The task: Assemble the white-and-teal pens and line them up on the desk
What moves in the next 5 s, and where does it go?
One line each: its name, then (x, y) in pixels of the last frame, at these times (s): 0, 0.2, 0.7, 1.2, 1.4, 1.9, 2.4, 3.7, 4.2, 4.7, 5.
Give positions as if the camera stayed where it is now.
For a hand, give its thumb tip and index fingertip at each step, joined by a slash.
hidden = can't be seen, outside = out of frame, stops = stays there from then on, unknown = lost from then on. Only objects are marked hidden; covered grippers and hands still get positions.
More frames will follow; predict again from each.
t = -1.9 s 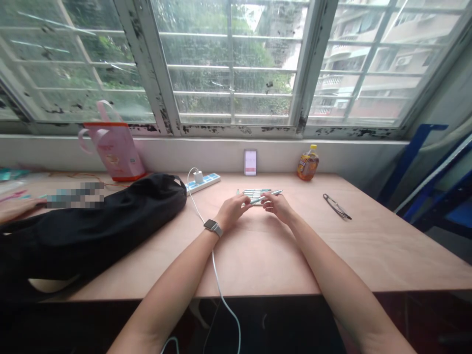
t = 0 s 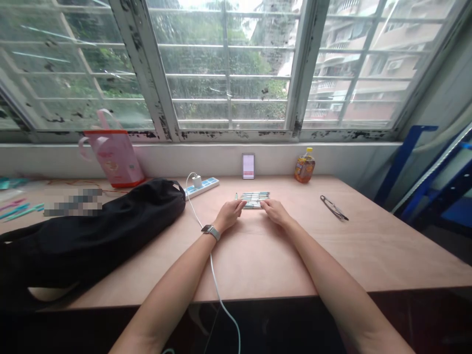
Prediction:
right hand: (260, 201)/(260, 211) (258, 203)/(260, 212) (260, 202)/(264, 214) (259, 202)/(260, 207) (256, 205)/(255, 211) (254, 208)/(252, 210) (252, 211)/(252, 213) (259, 211)/(258, 214) stops

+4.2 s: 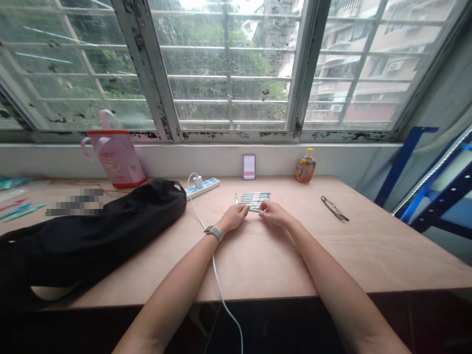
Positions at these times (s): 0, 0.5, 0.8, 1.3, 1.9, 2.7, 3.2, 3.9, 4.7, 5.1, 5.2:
left hand: (251, 205)/(244, 216) (251, 205)/(244, 216) (250, 204)/(244, 216) (249, 203)/(245, 215) (251, 207)/(251, 208) (248, 205)/(250, 206) (254, 207)/(254, 212) (254, 207)/(253, 217) (250, 209)/(251, 213) stops
right hand: (261, 212)/(259, 212) (261, 213)/(260, 214) (261, 211)/(260, 216) (265, 212)/(263, 210) (265, 211)/(262, 210) (262, 207)/(262, 208) (256, 207)/(257, 211) (252, 210)/(252, 215) (269, 214)/(265, 213) stops

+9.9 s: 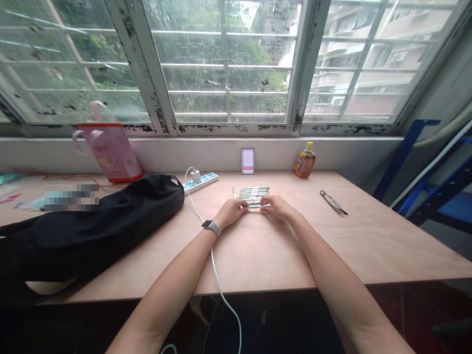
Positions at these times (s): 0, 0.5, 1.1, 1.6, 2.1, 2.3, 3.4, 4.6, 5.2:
white-and-teal pen: (254, 206) (254, 207) (253, 205) (253, 206) (254, 205) (254, 206) (253, 206) (228, 189) (233, 196)
left hand: (248, 208)/(250, 208) (248, 209)/(248, 209) (247, 207)/(248, 207) (247, 207)/(247, 207) (247, 206)/(247, 206) (247, 206)/(247, 206) (247, 207)/(248, 207) (232, 193)/(232, 200) (240, 205)/(230, 205)
right hand: (262, 208)/(262, 208) (263, 208)/(262, 208) (261, 205)/(263, 210) (261, 206)/(264, 209) (260, 206)/(263, 207) (260, 204)/(264, 209) (259, 210)/(264, 209) (252, 204)/(249, 197) (259, 207)/(255, 202)

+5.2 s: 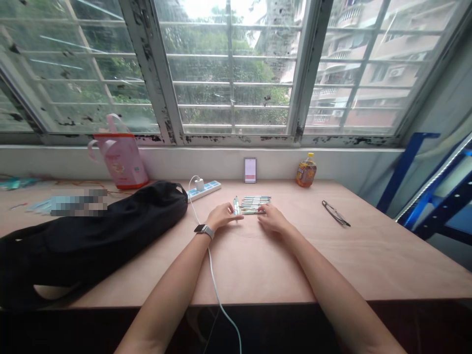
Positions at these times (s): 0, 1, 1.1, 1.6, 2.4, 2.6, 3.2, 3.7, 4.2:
white-and-teal pen: (253, 212) (261, 223) (265, 221) (255, 207) (253, 209) stops
left hand: (241, 213)/(232, 213) (242, 211)/(235, 212) (243, 208)/(238, 211) (246, 210)/(250, 201) (245, 209)/(249, 202) (246, 210)/(249, 208) (252, 208)/(247, 219) (251, 207)/(243, 219) (249, 205)/(242, 218)
right hand: (260, 216)/(256, 211) (261, 218)/(261, 220) (264, 217)/(264, 219) (262, 213)/(258, 213) (265, 217)/(261, 214) (264, 218)/(259, 216) (256, 211)/(256, 219) (254, 215)/(254, 214) (261, 214)/(260, 220)

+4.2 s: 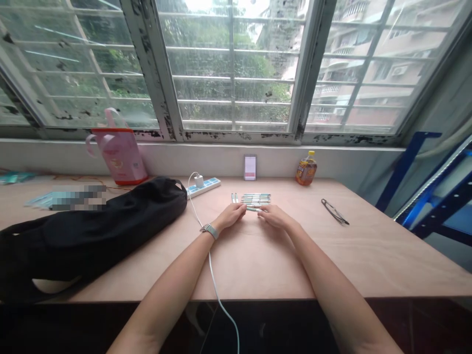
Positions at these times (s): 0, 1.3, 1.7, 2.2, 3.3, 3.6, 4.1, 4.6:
white-and-teal pen: (252, 209) (253, 212) (253, 213) (254, 213) (287, 215) stops
left hand: (249, 203)/(242, 215) (250, 205)/(243, 217) (250, 205)/(242, 217) (251, 205)/(244, 217) (254, 211)/(253, 211) (250, 209)/(249, 208) (249, 208)/(249, 207) (255, 209)/(253, 210)

